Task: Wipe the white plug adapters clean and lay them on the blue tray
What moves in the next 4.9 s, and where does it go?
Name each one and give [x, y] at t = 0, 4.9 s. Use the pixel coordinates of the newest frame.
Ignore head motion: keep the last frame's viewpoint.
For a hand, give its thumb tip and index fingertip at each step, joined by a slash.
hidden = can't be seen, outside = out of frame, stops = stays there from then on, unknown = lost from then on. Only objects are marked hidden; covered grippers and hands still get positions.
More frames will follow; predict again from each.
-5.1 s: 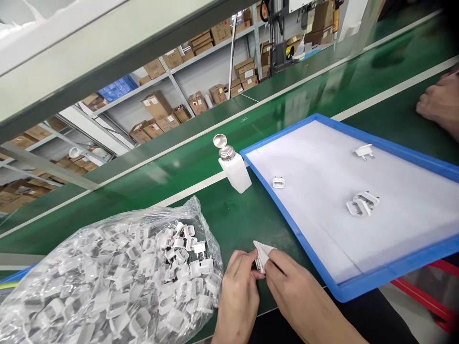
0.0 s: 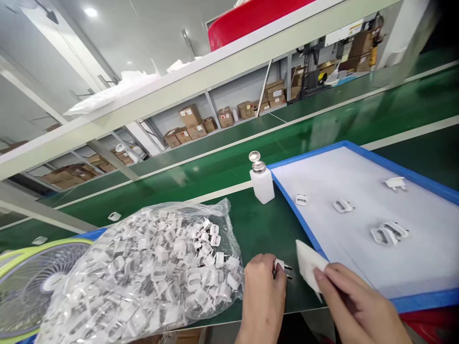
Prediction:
white plug adapter: [280, 268] [298, 285]
left hand: [272, 266]/[283, 270] [286, 300]/[289, 274]

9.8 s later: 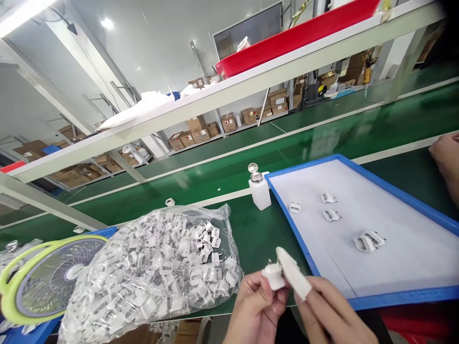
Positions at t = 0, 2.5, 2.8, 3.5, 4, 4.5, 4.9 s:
white wiping cloth: hidden hidden hidden hidden [310, 261] [310, 274] [322, 301]
white plug adapter: [273, 276] [265, 248] [268, 251] [269, 253] [276, 257] [292, 274] [302, 292]
left hand: [268, 278]/[278, 284] [259, 247]/[267, 251] [263, 252]/[272, 254] [278, 256]/[272, 246] [268, 249]/[280, 257] [281, 262]/[290, 276] [296, 281]/[306, 303]

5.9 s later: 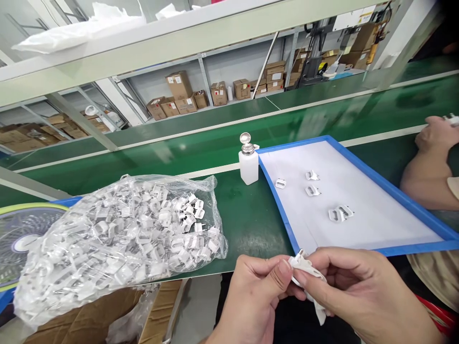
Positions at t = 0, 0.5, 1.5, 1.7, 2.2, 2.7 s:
left hand: [299, 260]/[311, 293] [298, 260]/[312, 294] [300, 262]/[315, 294] [299, 261]/[315, 291] [300, 261]/[316, 282] [285, 248]/[299, 277]
right hand: [285, 281]/[301, 294] [289, 280]/[302, 296] [291, 293]/[301, 299] [289, 288]/[300, 295] [288, 288]/[299, 294] unknown

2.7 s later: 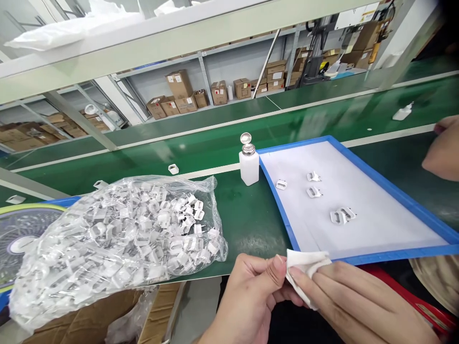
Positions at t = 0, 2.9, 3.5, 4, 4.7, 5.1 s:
white wiping cloth: hidden hidden hidden [317, 228] [280, 172] [276, 174]
white plug adapter: hidden [333, 199] [364, 205] stops
left hand: [288, 255]/[302, 285] [335, 208]/[325, 188] [279, 205]/[275, 219] [216, 211]/[212, 205] [256, 163]/[251, 159] [258, 168]/[254, 160]

